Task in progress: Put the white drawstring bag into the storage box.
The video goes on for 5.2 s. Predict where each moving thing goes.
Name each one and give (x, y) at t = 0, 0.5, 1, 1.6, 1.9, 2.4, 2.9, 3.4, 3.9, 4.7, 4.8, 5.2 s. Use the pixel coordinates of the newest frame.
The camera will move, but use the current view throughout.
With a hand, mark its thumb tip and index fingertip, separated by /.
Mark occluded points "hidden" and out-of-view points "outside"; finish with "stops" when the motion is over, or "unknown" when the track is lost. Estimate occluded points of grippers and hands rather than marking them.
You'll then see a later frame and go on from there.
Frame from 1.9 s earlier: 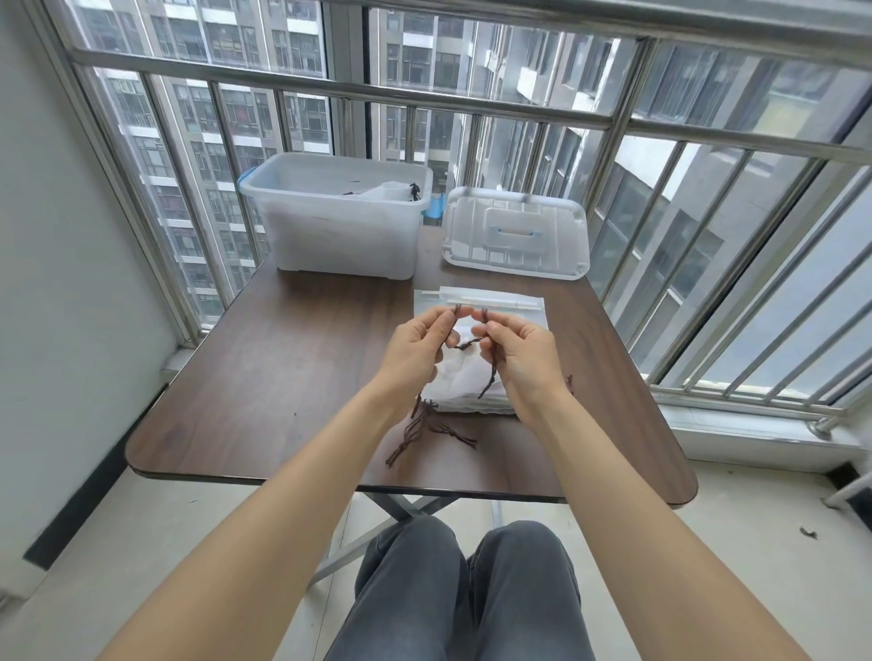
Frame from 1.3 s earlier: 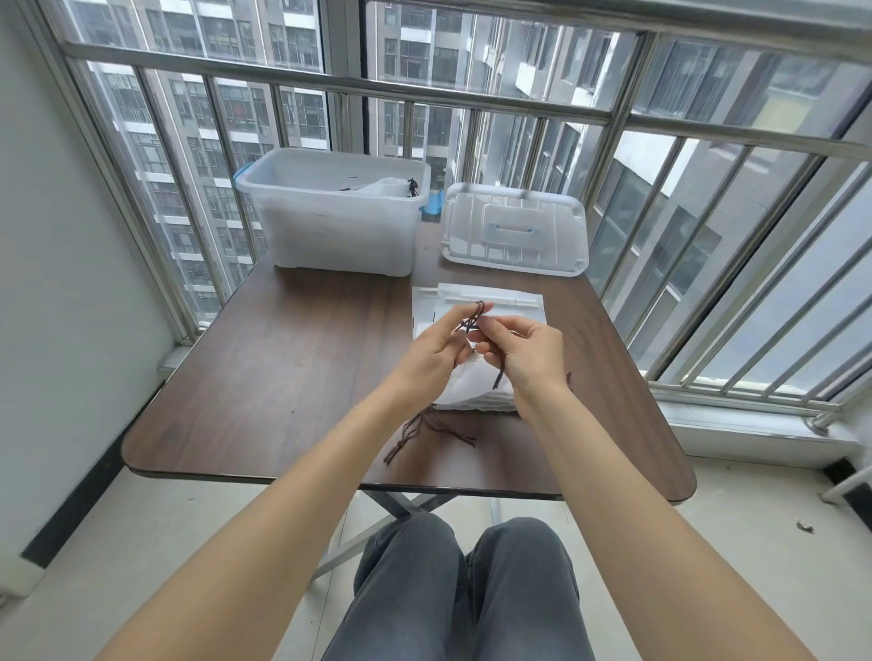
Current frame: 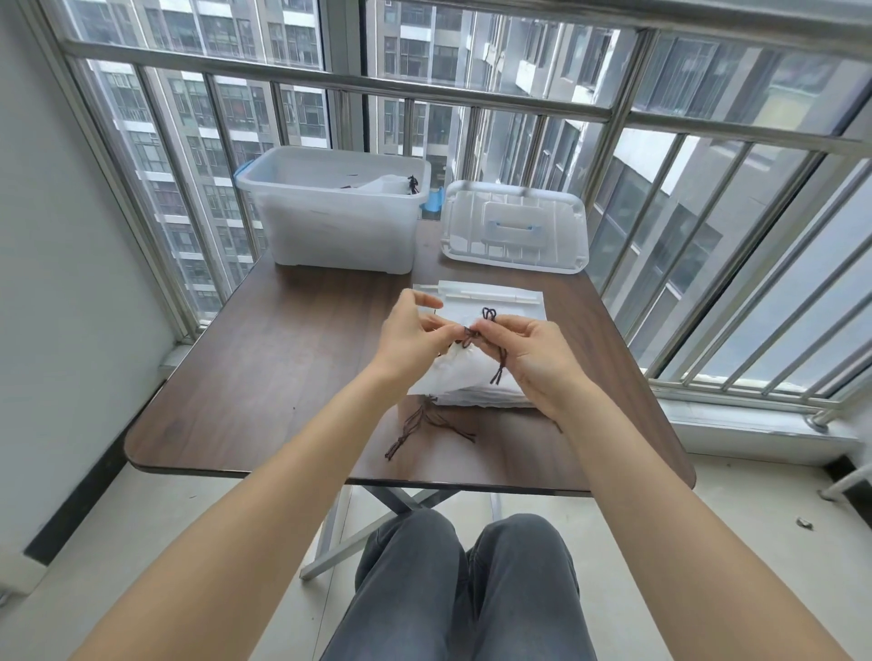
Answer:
white drawstring bag with bear print: (463, 365) (466, 366) (457, 370) (459, 350) (463, 349) (460, 348) (467, 351) (468, 317) (482, 276) (339, 141) (340, 153) (344, 181)
left hand: (462, 328)/(441, 306) (465, 329)/(455, 321) (453, 324)/(480, 324) (407, 308)/(422, 313) (398, 314)/(422, 314) (392, 311)/(408, 313) (443, 306)/(452, 320) (417, 296)/(396, 307) (407, 272)/(403, 258) (272, 147)/(280, 110) (277, 158)/(286, 129) (289, 175)/(301, 180)
right hand: (478, 325)/(470, 328) (473, 326)/(473, 328) (474, 323)/(482, 328) (493, 313)/(499, 324) (513, 311)/(518, 324) (512, 312)/(517, 325) (501, 295)/(504, 284) (512, 280)/(519, 271) (536, 269)/(536, 249) (412, 160)/(398, 140) (411, 162)/(396, 147) (399, 194)/(404, 194)

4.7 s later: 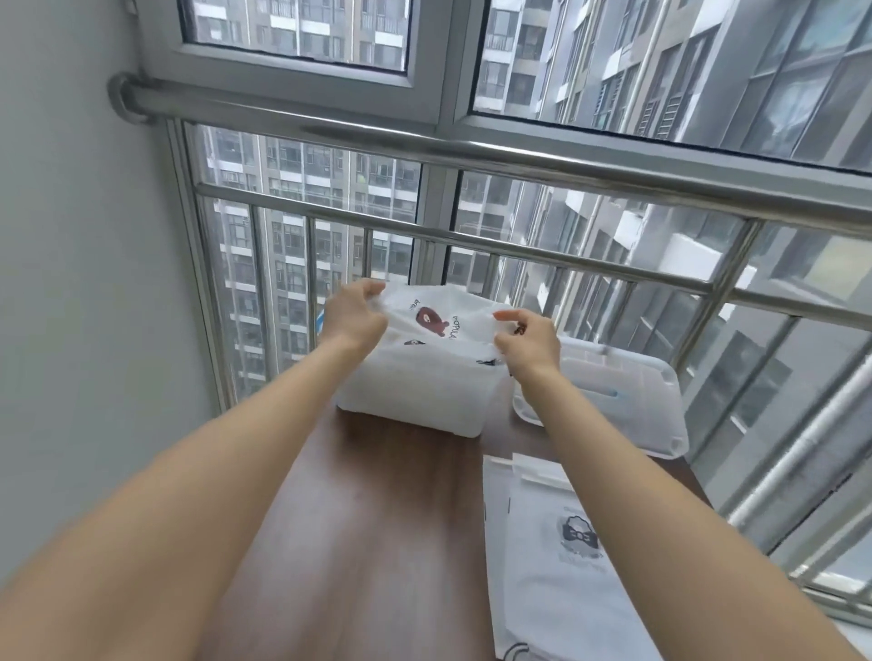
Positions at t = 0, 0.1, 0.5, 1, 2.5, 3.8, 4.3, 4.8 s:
white drawstring bag with bear print: (436, 322) (432, 326) (426, 342) (436, 338) (489, 424) stops
white drawstring bag with bear print: (575, 566) (575, 566) (575, 566) (575, 566) (579, 556) (547, 559) (557, 555) (540, 543)
left hand: (364, 317)/(379, 278) (366, 321)/(379, 291) (370, 327)/(380, 328) (397, 319)/(400, 335) (522, 649)/outside (469, 537)/(473, 556) (518, 581)/(500, 586) (504, 557)/(480, 589)
right hand: (506, 338)/(492, 314) (502, 334)/(485, 314) (479, 354)/(485, 357) (485, 343)/(481, 350) outside (685, 593)/(691, 608) (715, 590)/(715, 605) (622, 628)/(627, 644)

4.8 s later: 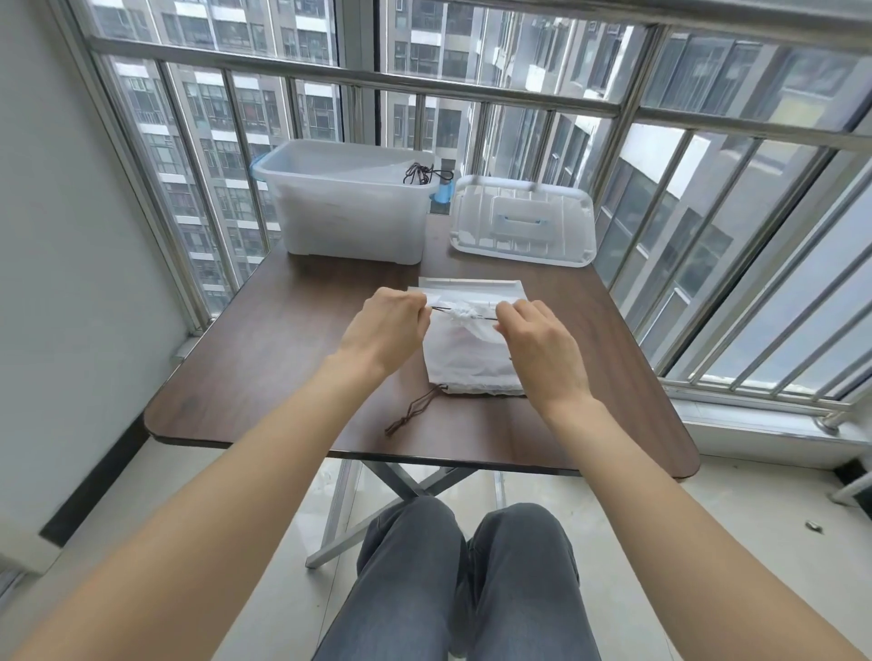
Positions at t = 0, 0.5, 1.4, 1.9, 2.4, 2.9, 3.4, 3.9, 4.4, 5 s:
white drawstring bag with bear print: (466, 322) (477, 330) (449, 288) (441, 286) (460, 330) (474, 331) (480, 332) (464, 336) (465, 330) (480, 336)
left hand: (423, 299)/(405, 320) (422, 307)/(407, 330) (469, 296)/(476, 304) (461, 284)/(475, 285) (483, 294)/(491, 307) (451, 312)/(478, 307) (483, 318)/(465, 324) (458, 273)/(448, 295) (452, 288)/(467, 300) (468, 300)/(477, 324)
right hand: (513, 338)/(510, 337) (520, 333)/(524, 331) (477, 311)/(467, 324) (467, 329)/(459, 345) (475, 337)/(475, 342) (492, 319)/(501, 330) (481, 316)/(477, 323) (490, 320)/(484, 334) (500, 317)/(491, 332) (505, 304)/(503, 320)

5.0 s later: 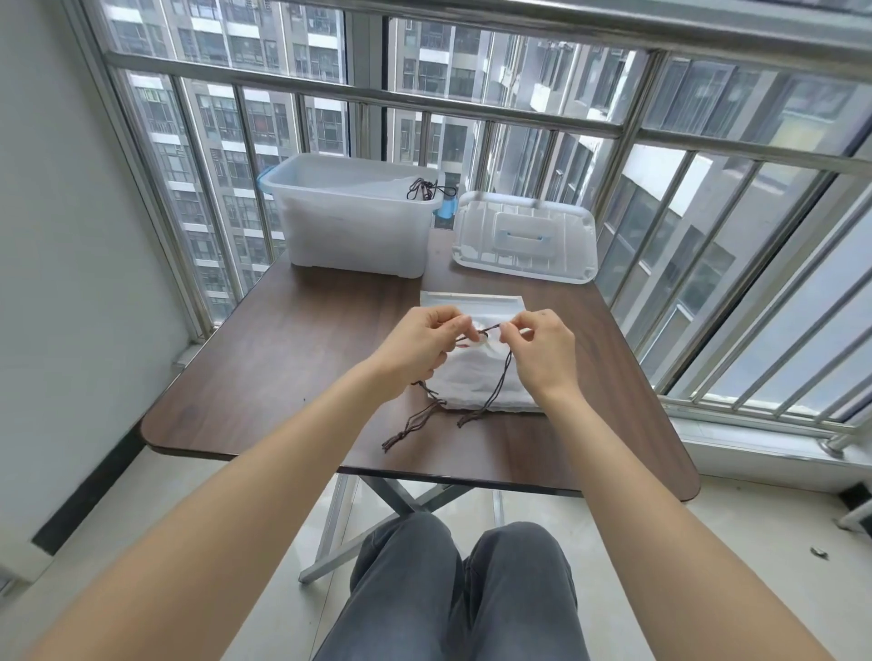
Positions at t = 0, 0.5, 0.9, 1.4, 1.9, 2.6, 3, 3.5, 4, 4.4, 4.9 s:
white drawstring bag with bear print: (480, 352) (473, 350) (468, 359) (471, 355) (462, 364) (466, 360) (466, 358) (468, 354) (458, 354) stops
left hand: (468, 316)/(476, 341) (450, 306)/(451, 333) (449, 319)/(473, 319) (463, 319)/(491, 299) (462, 322)/(493, 307) (467, 317)/(454, 311) (449, 310)/(461, 310) (451, 308)/(475, 319) (451, 312)/(460, 314) (423, 321)/(430, 325) (393, 315)/(407, 322)
right hand: (505, 321)/(503, 336) (525, 321)/(523, 336) (497, 306)/(500, 324) (492, 310)/(481, 319) (472, 322)/(460, 324) (491, 301)/(478, 299) (476, 320)/(463, 326) (471, 317)/(464, 304) (469, 316)/(463, 303) (486, 318)/(483, 325) (513, 325)/(509, 336)

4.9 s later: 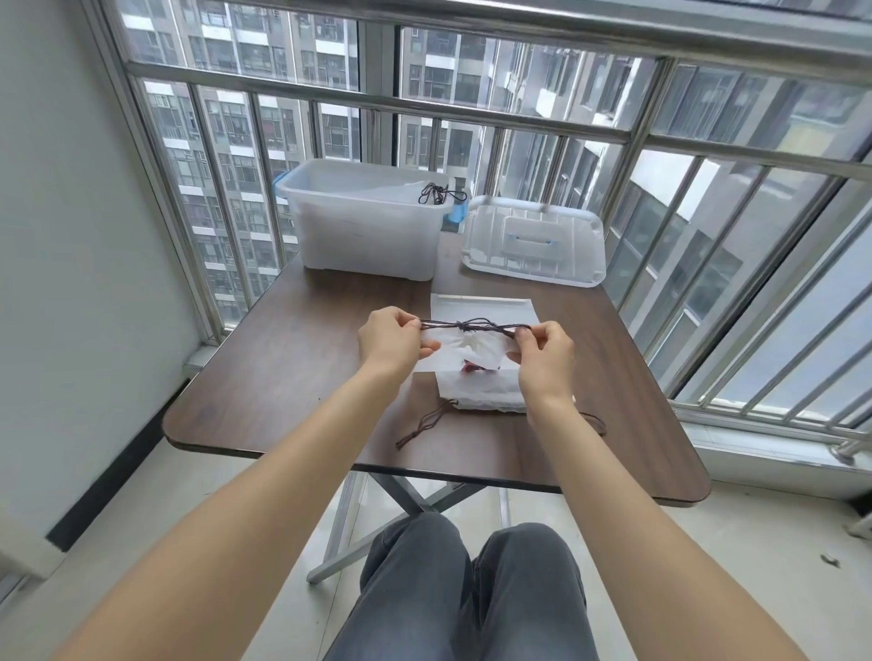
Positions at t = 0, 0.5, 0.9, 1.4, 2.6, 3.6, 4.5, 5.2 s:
white drawstring bag with bear print: (470, 353) (470, 342) (471, 342) (465, 327) (394, 102) (383, 191) (391, 167) (406, 189)
white drawstring bag with printed logo: (484, 388) (484, 388) (484, 388) (484, 388) (484, 388) (484, 388) (484, 388) (489, 355)
left hand: (407, 317)/(420, 323) (393, 306)/(408, 309) (405, 312)/(415, 315) (449, 271)/(441, 285) (325, 60)/(332, 81) (374, 166)/(351, 207) (405, 183)/(406, 188) (472, 410)/(465, 358)
right hand: (524, 327)/(520, 338) (532, 319)/(527, 328) (528, 314)/(525, 321) (480, 289)/(499, 242) (472, 145)/(463, 128) (408, 206)/(426, 214) (438, 198)/(428, 190) (507, 412)/(515, 375)

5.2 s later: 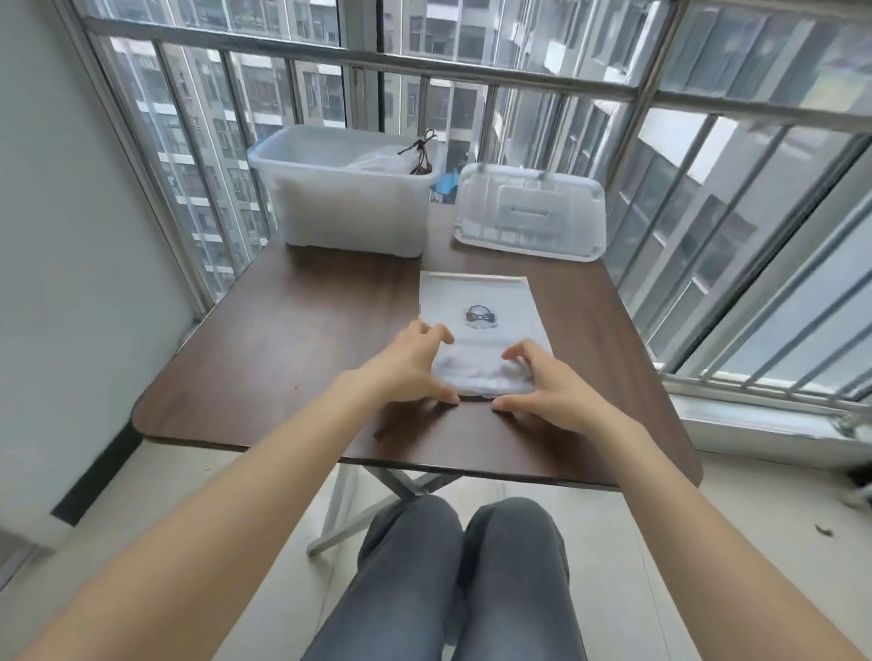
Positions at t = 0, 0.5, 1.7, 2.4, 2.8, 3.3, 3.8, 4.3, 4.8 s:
white drawstring bag with printed logo: (481, 334) (485, 320) (471, 315) (472, 318) (477, 312) (473, 307) (470, 309) (471, 293) (468, 305)
left hand: (456, 397)/(450, 341) (455, 321)/(453, 317) (377, 292)/(387, 295) (391, 285)/(400, 292) (431, 302)/(413, 311) (418, 288)/(392, 316) (425, 300)/(434, 315) (451, 297)/(469, 298) (445, 291)/(452, 289)
right hand: (492, 400)/(502, 360) (516, 344)/(512, 351) (584, 305)/(570, 320) (484, 322)/(502, 330) (517, 313)/(558, 333) (527, 315)/(542, 339) (484, 337)/(478, 357) (478, 310)/(456, 315) (477, 327)/(472, 352)

